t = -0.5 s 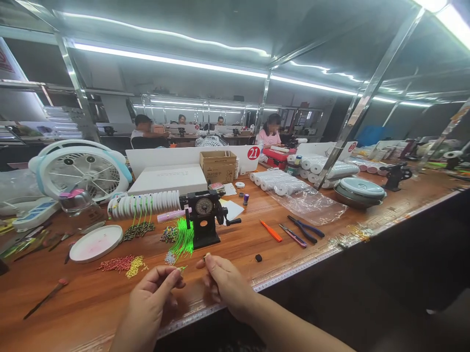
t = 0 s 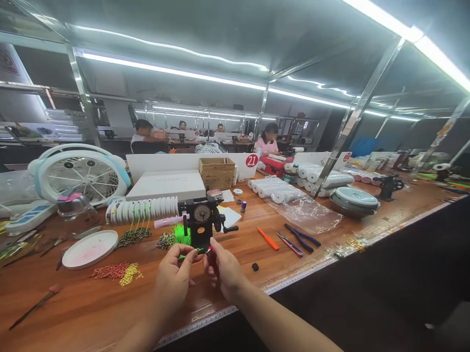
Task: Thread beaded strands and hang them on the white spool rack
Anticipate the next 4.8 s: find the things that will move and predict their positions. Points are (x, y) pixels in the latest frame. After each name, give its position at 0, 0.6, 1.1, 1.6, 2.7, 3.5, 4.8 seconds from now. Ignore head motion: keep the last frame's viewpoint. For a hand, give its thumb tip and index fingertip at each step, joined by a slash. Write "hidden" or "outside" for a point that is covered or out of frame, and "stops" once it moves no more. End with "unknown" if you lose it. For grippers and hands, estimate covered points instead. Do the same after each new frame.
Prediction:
red thread snips: (211, 257) (212, 255) (212, 254) (212, 254) (257, 229) stops
thin line with green beaded tip: (192, 255) (201, 247) (203, 247) (203, 247) (254, 221) (253, 222) (239, 240)
left hand: (198, 248)/(194, 254) (203, 245)/(199, 250) (203, 246)/(199, 250) (202, 246)/(199, 250) (257, 218)/(255, 222) (256, 220)/(254, 223) (243, 241)/(233, 243)
right hand: (211, 238)/(206, 265) (212, 242)/(209, 260) (213, 239)/(209, 259) (213, 239)/(208, 259) (262, 218)/(256, 231) (259, 220)/(254, 232) (254, 233)/(255, 232)

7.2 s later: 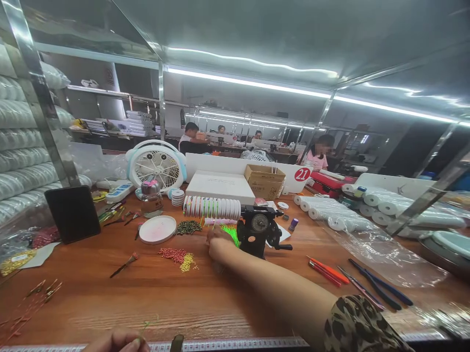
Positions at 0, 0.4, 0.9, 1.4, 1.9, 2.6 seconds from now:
thin line with green beaded tip: hidden (178, 277) (223, 243) (221, 199) (220, 199) (222, 207)
right hand: (206, 242)/(210, 242) (220, 244)/(219, 246) (241, 236)/(239, 241) (228, 200)/(227, 198) (224, 200)/(223, 195) (224, 196)/(222, 197)

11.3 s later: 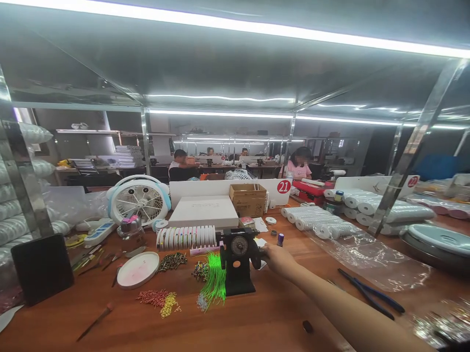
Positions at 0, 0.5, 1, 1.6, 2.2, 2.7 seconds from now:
black winder crank handle: hidden (265, 258) (266, 266) stops

